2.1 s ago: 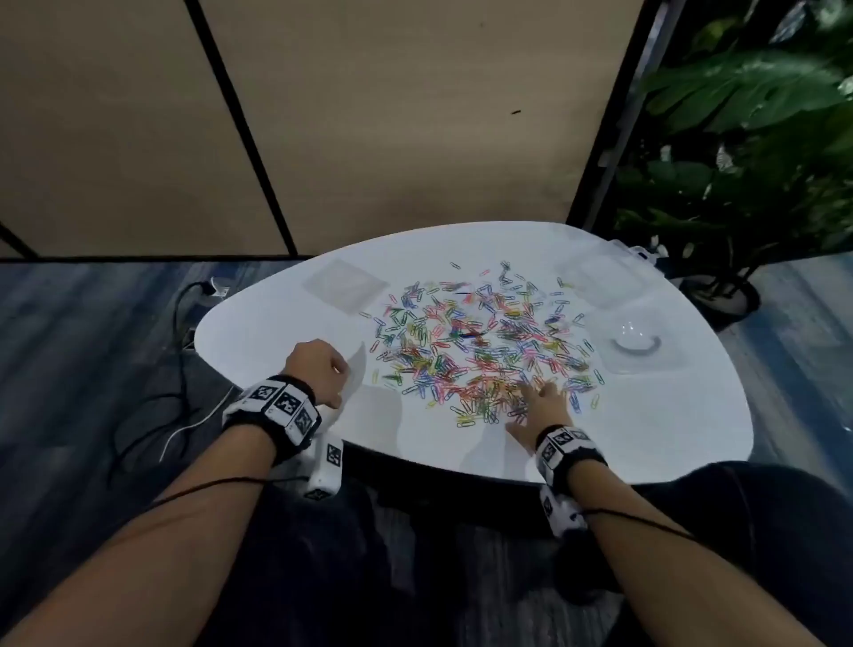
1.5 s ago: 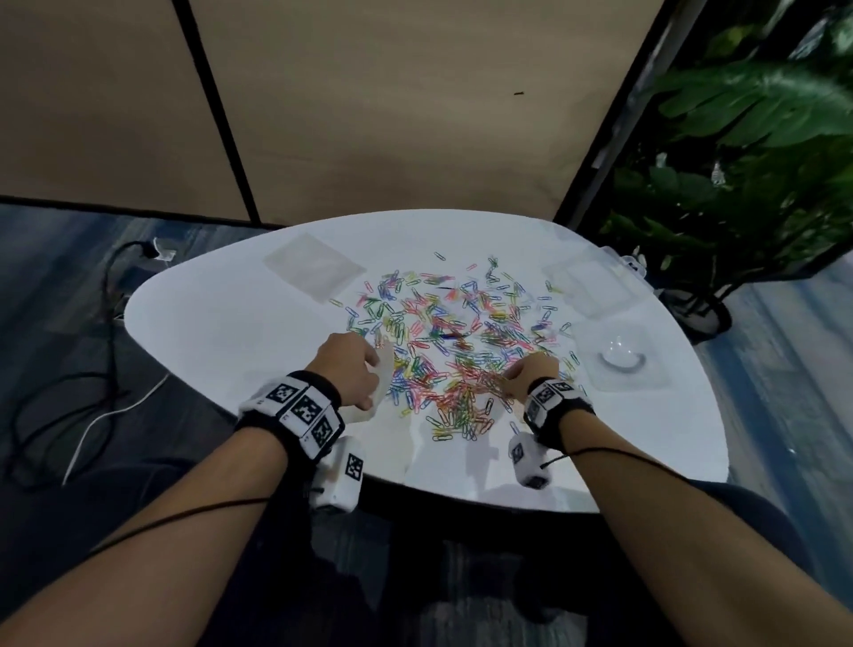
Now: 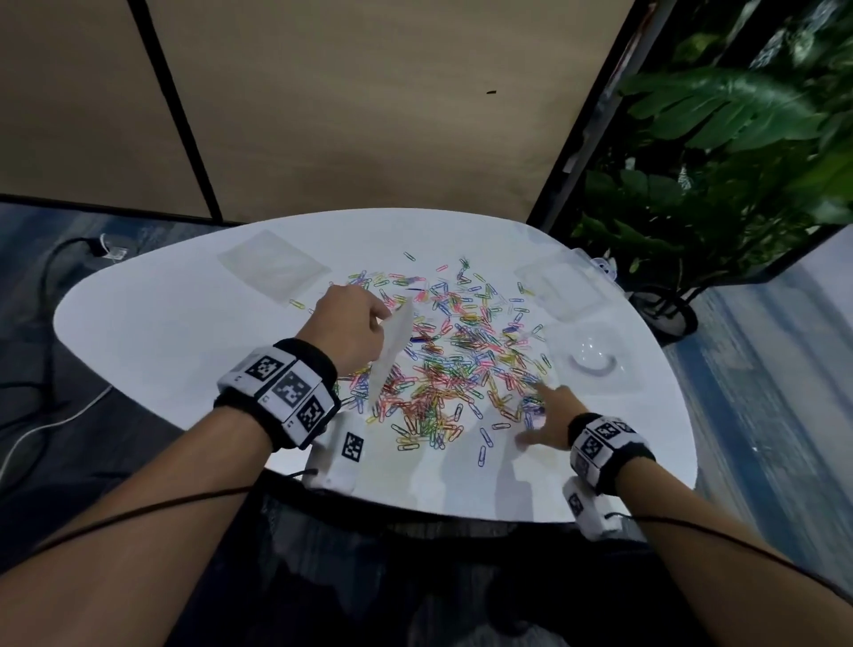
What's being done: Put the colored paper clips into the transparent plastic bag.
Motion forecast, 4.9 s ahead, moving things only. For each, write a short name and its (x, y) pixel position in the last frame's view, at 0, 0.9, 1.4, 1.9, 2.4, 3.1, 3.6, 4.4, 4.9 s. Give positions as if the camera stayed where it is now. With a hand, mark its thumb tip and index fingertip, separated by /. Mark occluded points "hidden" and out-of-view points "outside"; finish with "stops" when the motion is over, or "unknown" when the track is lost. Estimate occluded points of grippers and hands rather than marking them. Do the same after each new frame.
transparent plastic bag: (391, 350) (384, 355) (387, 375) (378, 366) (372, 345) (368, 345) (373, 371) (368, 379) (376, 349)
bunch of colored paper clips: hidden (478, 353) (396, 330) hidden hidden hidden hidden hidden hidden
bunch of colored paper clips: hidden hidden hidden hidden hidden (439, 397) (392, 321) hidden hidden
left hand: (370, 320)/(388, 315) (370, 329)/(386, 321) (386, 325)/(399, 322) (377, 316)/(396, 313) (361, 316)/(376, 310) (353, 320)/(369, 311) (369, 327)/(387, 333) (376, 322)/(392, 316) (357, 317)/(376, 312)
right hand: (514, 443)/(537, 385) (472, 356)/(476, 365) (405, 334)/(400, 334) (425, 327)/(401, 328) (477, 465)/(491, 409) (446, 391)/(444, 392) (402, 317)/(394, 318) (401, 346)/(385, 341) (471, 402)/(470, 372)

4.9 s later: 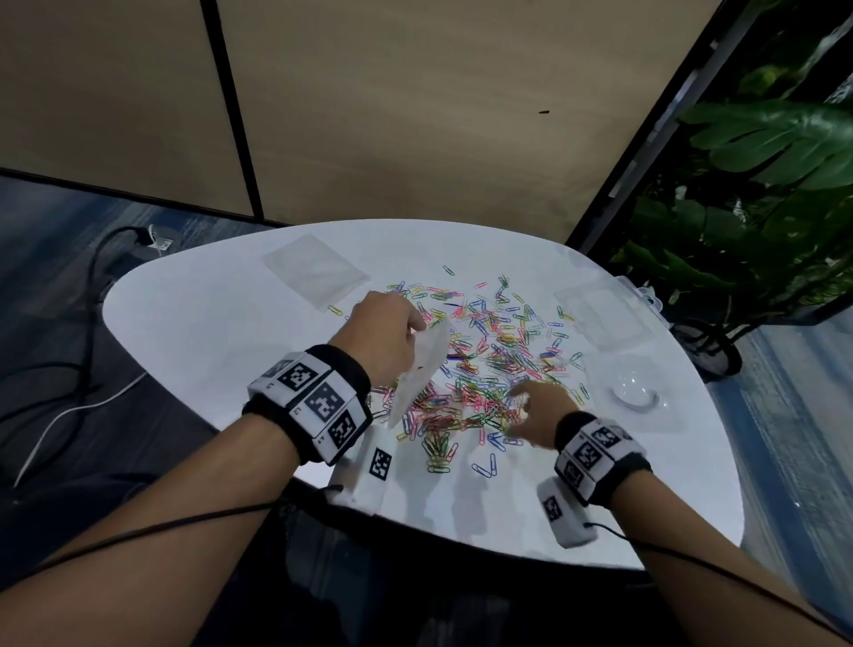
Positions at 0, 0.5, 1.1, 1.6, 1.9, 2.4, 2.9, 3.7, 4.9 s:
transparent plastic bag: (420, 367) (403, 373) (408, 381) (408, 413) (406, 413) (409, 378) (374, 372) (387, 406) (351, 361)
bunch of colored paper clips: hidden (476, 410) (459, 350) hidden hidden hidden hidden hidden hidden
bunch of colored paper clips: hidden hidden hidden hidden hidden hidden (445, 414) (408, 356) hidden
left hand: (404, 332)/(422, 328) (395, 349)/(407, 347) (399, 359)/(404, 373) (420, 354)/(429, 372) (408, 357)/(416, 378) (388, 342)/(399, 365) (350, 337)/(367, 353) (384, 348)/(399, 370) (325, 318)/(343, 327)
right hand: (508, 429)/(508, 397) (490, 421)/(477, 411) (478, 340)/(469, 341) (428, 382)/(423, 372) (425, 390)/(413, 380) (486, 390)/(478, 377) (463, 423)/(455, 417) (402, 368)/(401, 360) (465, 486)/(484, 426)

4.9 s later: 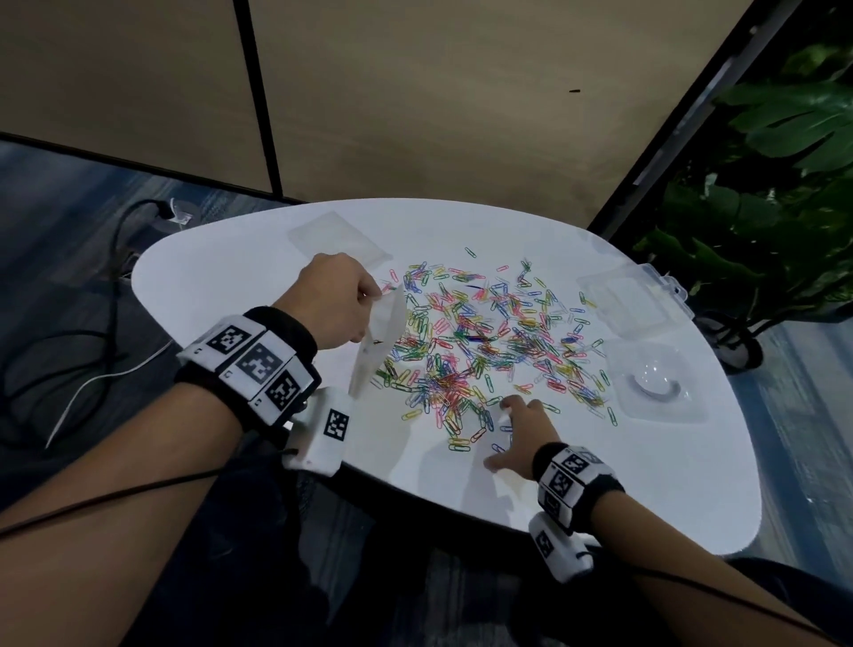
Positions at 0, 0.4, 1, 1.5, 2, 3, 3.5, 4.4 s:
transparent plastic bag: (380, 336) (347, 344) (369, 357) (377, 391) (381, 361) (369, 357) (380, 361) (351, 339)
bunch of colored paper clips: hidden (438, 388) (446, 345) (403, 341) hidden hidden hidden hidden
bunch of colored paper clips: hidden hidden hidden hidden hidden (431, 389) (423, 322) hidden
left hand: (356, 292)/(373, 302) (328, 304)/(346, 312) (354, 322)/(366, 340) (388, 333)/(399, 356) (366, 322)/(387, 333) (344, 321)/(363, 324) (359, 326)/(365, 339) (322, 295)/(341, 299)
right hand: (485, 465)/(504, 408) (452, 395)/(441, 373) (454, 350)/(451, 344) (407, 350)/(398, 351) (449, 337)/(430, 330) (442, 389)/(437, 391) (428, 325)/(424, 323) (434, 400)/(448, 371)

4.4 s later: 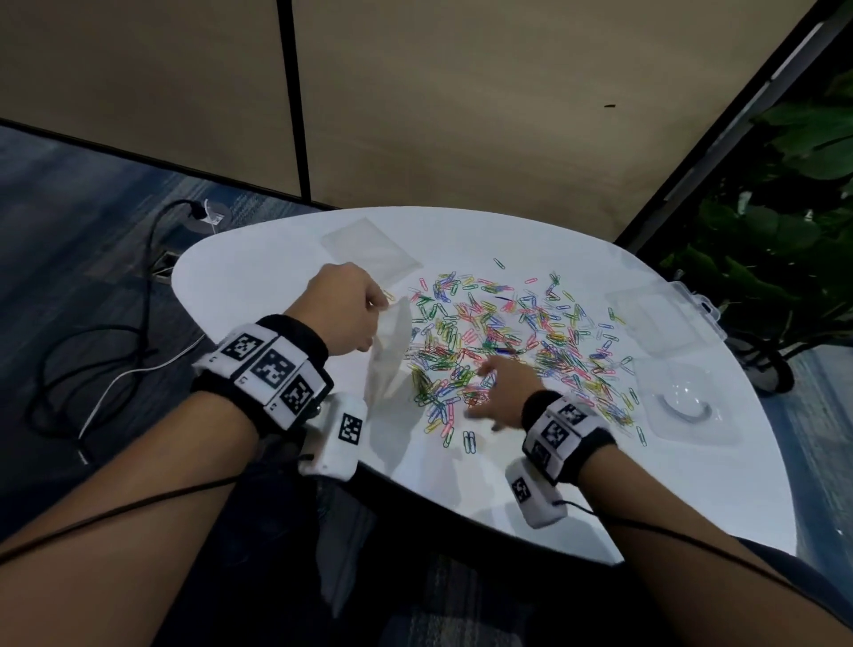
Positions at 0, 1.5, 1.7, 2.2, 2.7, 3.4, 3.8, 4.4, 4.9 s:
transparent plastic bag: (389, 348) (388, 386) (394, 388) (394, 390) (386, 365) (389, 361) (394, 358) (399, 396) (394, 397)
bunch of colored paper clips: hidden hidden hidden hidden hidden (458, 375) (477, 349) hidden hidden
left hand: (364, 304)/(380, 308) (390, 330)/(407, 337) (395, 328)/(411, 334) (393, 331)/(410, 341) (362, 320)/(383, 325) (369, 323)/(387, 323) (373, 323)/(391, 327) (406, 346)/(420, 355) (396, 342)/(418, 345)
right hand: (466, 411)/(479, 383) (411, 353)/(407, 341) (417, 365)/(406, 352) (422, 364)/(399, 366) (426, 378)/(413, 366) (472, 392)/(465, 392) (477, 351)/(478, 345) (419, 376)/(406, 371) (420, 375)/(404, 380)

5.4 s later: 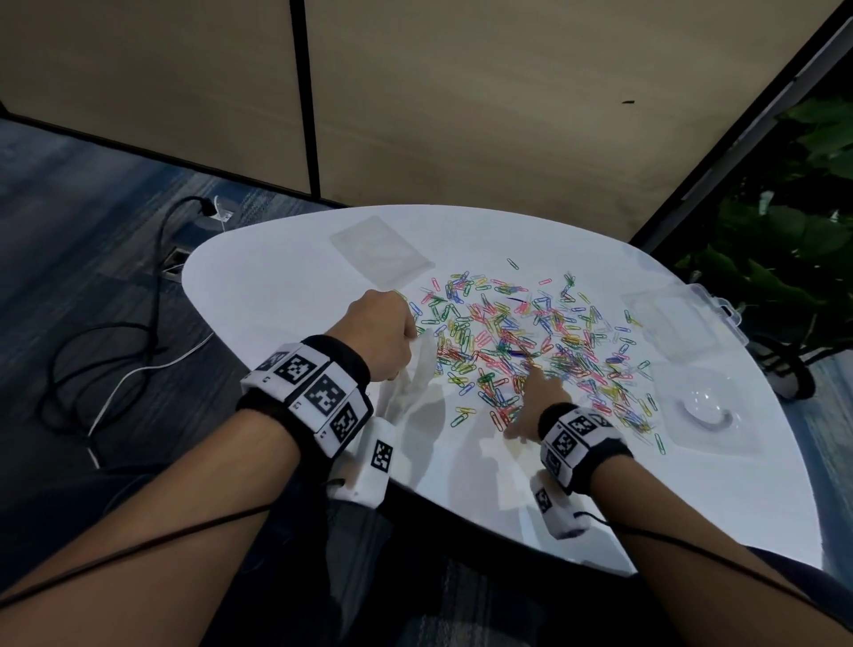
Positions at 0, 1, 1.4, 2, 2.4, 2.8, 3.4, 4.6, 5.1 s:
transparent plastic bag: (414, 375) (415, 373) (407, 404) (405, 372) (373, 355) (371, 358) (380, 362) (391, 364) (391, 364)
bunch of colored paper clips: hidden (456, 344) (428, 359) hidden hidden hidden hidden hidden hidden
bunch of colored paper clips: hidden hidden hidden hidden hidden (448, 366) (472, 349) hidden hidden
bunch of colored paper clips: hidden hidden hidden hidden hidden hidden hidden (424, 372) (465, 384)
left hand: (394, 336)/(414, 332) (399, 335)/(415, 341) (420, 344)/(437, 360) (381, 326)/(399, 333) (352, 322)/(369, 321) (349, 326)/(369, 325) (359, 329)/(379, 328) (365, 330)/(378, 336) (370, 329)/(387, 328)
right hand: (509, 434)/(534, 380) (464, 332)/(457, 336) (438, 366)/(428, 361) (478, 349)/(466, 337) (461, 428)/(481, 380) (460, 380)/(446, 351) (473, 346)/(473, 346) (438, 399)/(414, 372) (484, 379)/(474, 381)

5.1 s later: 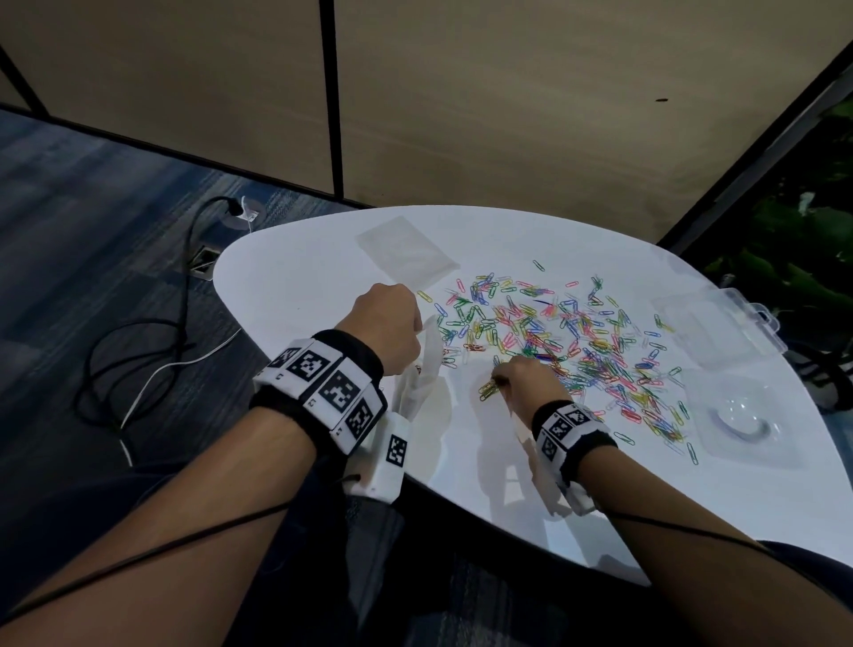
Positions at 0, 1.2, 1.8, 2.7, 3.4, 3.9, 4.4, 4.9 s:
transparent plastic bag: (421, 365) (432, 367) (420, 361) (456, 375) (444, 401) (455, 374) stops
bunch of colored paper clips: hidden hidden (506, 384) (508, 346) hidden hidden hidden hidden
left hand: (401, 330)/(417, 329) (409, 326)/(428, 333) (403, 327)/(420, 324) (445, 339)/(460, 341) (456, 347)/(475, 365) (437, 331)/(456, 332) (432, 334)/(452, 332) (439, 342)/(457, 338)
right hand: (510, 382)/(499, 384) (478, 339)/(453, 348) (482, 429)/(474, 386) (515, 347)/(511, 340) (473, 376)/(457, 373) (512, 390)/(505, 363) (546, 433)/(523, 390) (544, 409)/(548, 409)

